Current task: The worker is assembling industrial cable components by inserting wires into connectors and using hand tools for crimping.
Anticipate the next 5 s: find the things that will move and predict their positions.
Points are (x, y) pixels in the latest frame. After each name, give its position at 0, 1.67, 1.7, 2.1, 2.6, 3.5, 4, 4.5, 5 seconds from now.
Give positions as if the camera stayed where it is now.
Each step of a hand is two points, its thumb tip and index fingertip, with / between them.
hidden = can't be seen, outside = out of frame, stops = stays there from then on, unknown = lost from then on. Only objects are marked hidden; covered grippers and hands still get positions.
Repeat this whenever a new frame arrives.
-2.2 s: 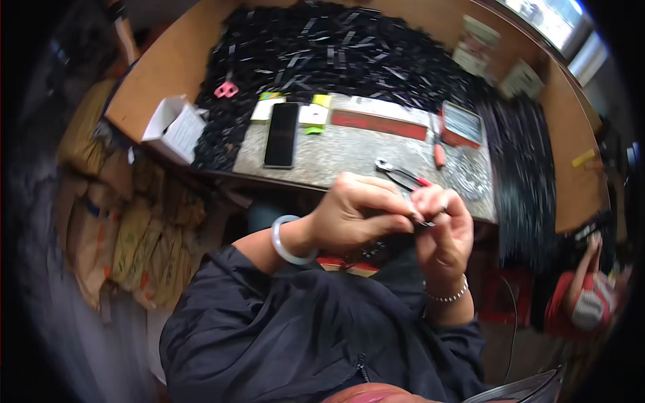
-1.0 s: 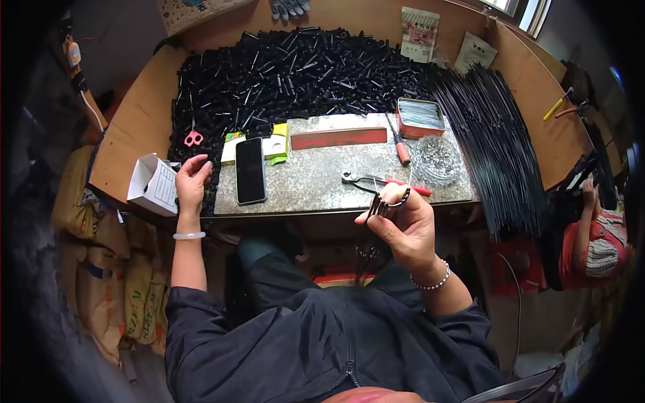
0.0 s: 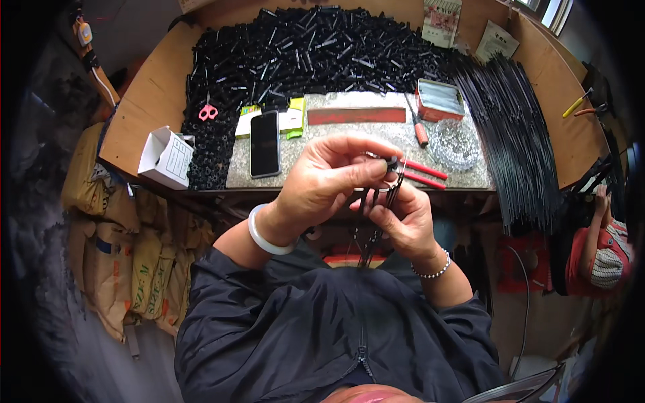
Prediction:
red-handled end-cutting pliers: (409, 170) (409, 170) (409, 170) (409, 170) (409, 170) (409, 170) (401, 169) (395, 169) (393, 178)
black plastic umbrella runner: (389, 164) (379, 186) (379, 182) (364, 176) (369, 167) (349, 167) (339, 188) (295, 180) (305, 158)
wired bundle of black umbrella ribs: (373, 222) (370, 229) (369, 230) (371, 229) (369, 227) (349, 182) (336, 202) (297, 191) (306, 170)
left hand: (373, 164)/(391, 149) (369, 205)/(384, 140) (370, 200)/(384, 126) (362, 190)/(376, 164) (370, 185)/(376, 145) (367, 175)/(354, 116) (361, 176)/(368, 160) (316, 162)/(332, 154) (322, 143)/(336, 137)
right hand: (372, 209)/(365, 192) (375, 210)/(365, 204) (375, 208)/(368, 202) (368, 197)/(371, 194) (373, 197)/(373, 190) (345, 198)/(345, 190) (344, 208)/(373, 159) (406, 185)/(414, 175) (414, 205)/(420, 182)

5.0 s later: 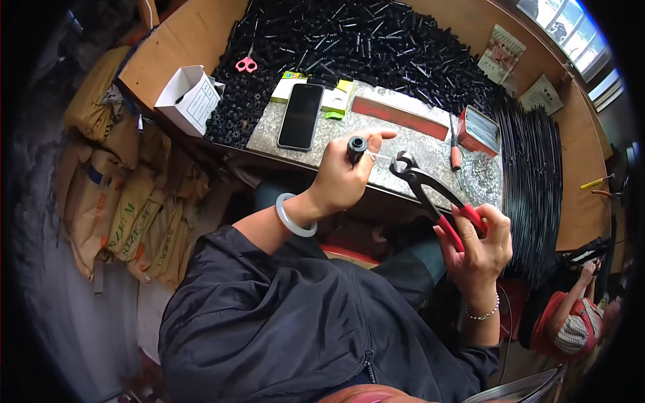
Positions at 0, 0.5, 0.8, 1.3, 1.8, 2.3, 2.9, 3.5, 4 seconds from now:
red-handled end-cutting pliers: (435, 196) (417, 197) (398, 230) (408, 220) (404, 222) (400, 232) (471, 166) (418, 248) (376, 264)
black plastic umbrella runner: (357, 146) (363, 150) (363, 167) (367, 176) (368, 179) (369, 185) (366, 188) (391, 193) (387, 197)
wired bundle of black umbrella ribs: (354, 159) (358, 164) (359, 180) (363, 188) (364, 191) (365, 195) (362, 200) (387, 203) (381, 207)
left hand: (382, 138)/(394, 137) (386, 145)/(397, 146) (393, 159)/(405, 157) (396, 168)/(406, 164) (397, 173)/(407, 168) (397, 175)/(408, 172) (399, 180)/(407, 173) (419, 184)/(427, 177) (416, 204)/(423, 183)
right hand: (444, 228)/(459, 209) (436, 233)/(456, 230) (400, 296)/(400, 253) (418, 254)/(426, 222) (410, 257)/(408, 218) (401, 252)/(396, 266) (483, 179)/(486, 178) (437, 205)/(445, 198) (390, 220)/(406, 204)

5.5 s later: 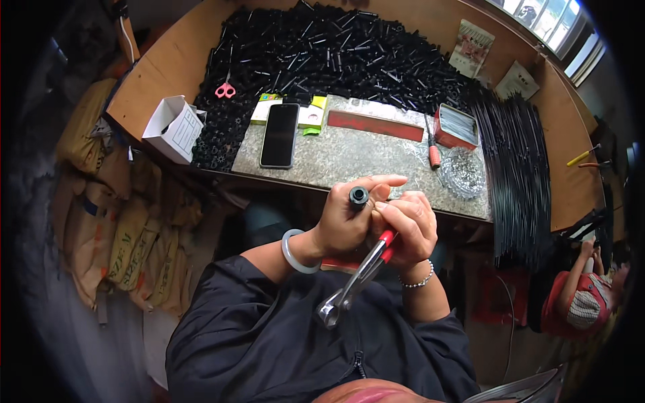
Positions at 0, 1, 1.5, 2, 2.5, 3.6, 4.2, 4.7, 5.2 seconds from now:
red-handled end-cutting pliers: (359, 275) (355, 271) (372, 217) (385, 214) (387, 216) (422, 179) (427, 179) stops
black plastic umbrella runner: (359, 196) (356, 198) (348, 190) (339, 174) (342, 177) (431, 178) (207, 184) hidden hidden
wired bundle of black umbrella ribs: (356, 209) (354, 209) (346, 202) (336, 187) (338, 189) (389, 215) (200, 215) hidden hidden
left hand: (386, 192)/(399, 178) (385, 202)/(394, 181) (381, 195)/(387, 179) (365, 162)/(379, 159) (367, 165)/(374, 162) (379, 235)/(376, 217) (211, 233)/(195, 210) (247, 291)/(229, 275) (288, 241)/(279, 250)
right hand: (370, 214)/(383, 204) (361, 224)/(374, 201) (367, 199)/(374, 185) (397, 248)/(388, 227) (402, 246)/(394, 246) (435, 200)/(443, 182) (404, 204)/(406, 193) (392, 210)/(391, 198) (487, 186)/(496, 183)

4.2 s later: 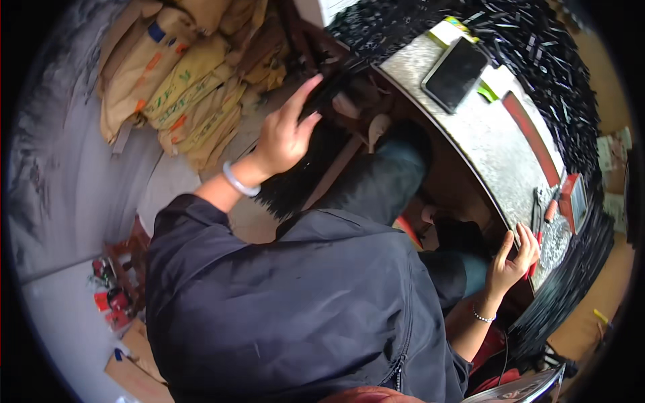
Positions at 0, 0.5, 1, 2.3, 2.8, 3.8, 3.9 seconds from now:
loose bundle of black umbrella ribs: hidden hidden hidden (596, 288) (619, 227) (589, 167) (587, 166)
left hand: (319, 122)/(320, 85) (293, 187)/(284, 162) (382, 174)/(367, 176) (386, 170)/(374, 171) (569, 249)/(609, 161) unknown
right hand: (513, 233)/(521, 226) (502, 230)/(510, 221) (554, 268)/(561, 273) (578, 329)/(574, 336) (597, 302)/(595, 307) (552, 243)/(552, 226) (553, 245)/(553, 227)

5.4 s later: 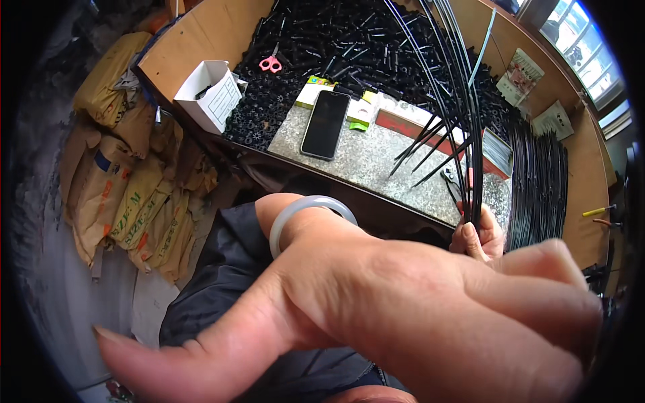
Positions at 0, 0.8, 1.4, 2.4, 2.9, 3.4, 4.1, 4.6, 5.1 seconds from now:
loose bundle of black umbrella ribs: (462, 126) (447, 140) (443, 136) (467, 136) (460, 141) (464, 154) (445, 141) (472, 163) (457, 193)
single short thin rib: (482, 48) (464, 55) (460, 53) hidden hidden hidden (587, 165) (549, 186) (549, 186)
left hand: (213, 298)/(383, 331) (460, 172)/(468, 173) (444, 162)/(448, 180) (450, 181)/(431, 144) (468, 151)/(485, 137) (480, 162)/(495, 146) (453, 149)/(478, 132) (488, 170)/(497, 163) (438, 137)/(450, 133)
right hand: (465, 222)/(459, 204) (455, 222)/(452, 205) (473, 208)/(470, 207) (476, 221)/(468, 205) (468, 255)/(455, 229) (477, 252)/(452, 228) (558, 220)/(559, 216) (481, 255)/(459, 225) (440, 250)/(437, 251)

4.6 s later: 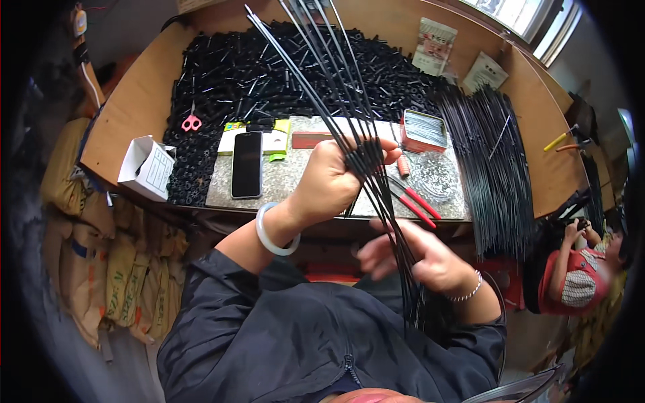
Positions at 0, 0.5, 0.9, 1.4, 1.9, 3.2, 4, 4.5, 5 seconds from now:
loose bundle of black umbrella ribs: (364, 159) (382, 187) (337, 191) (338, 197) (338, 188) (342, 190) (340, 197) (340, 195) (340, 186)
left hand: (383, 159)/(395, 147) (349, 140)/(359, 131) (333, 196)/(358, 160) (338, 232)/(370, 219) (340, 225)/(369, 216) (342, 225)/(367, 214) (339, 225)/(353, 198) (338, 226)/(344, 213) (343, 224)/(367, 209)
right hand: (410, 245)/(382, 221) (383, 248)/(381, 250) (349, 229)/(350, 225) (371, 249)/(374, 233) (390, 162)/(394, 159) (350, 163)/(352, 170) (352, 230)/(351, 219) (358, 221)/(359, 216) (376, 200)/(378, 194)

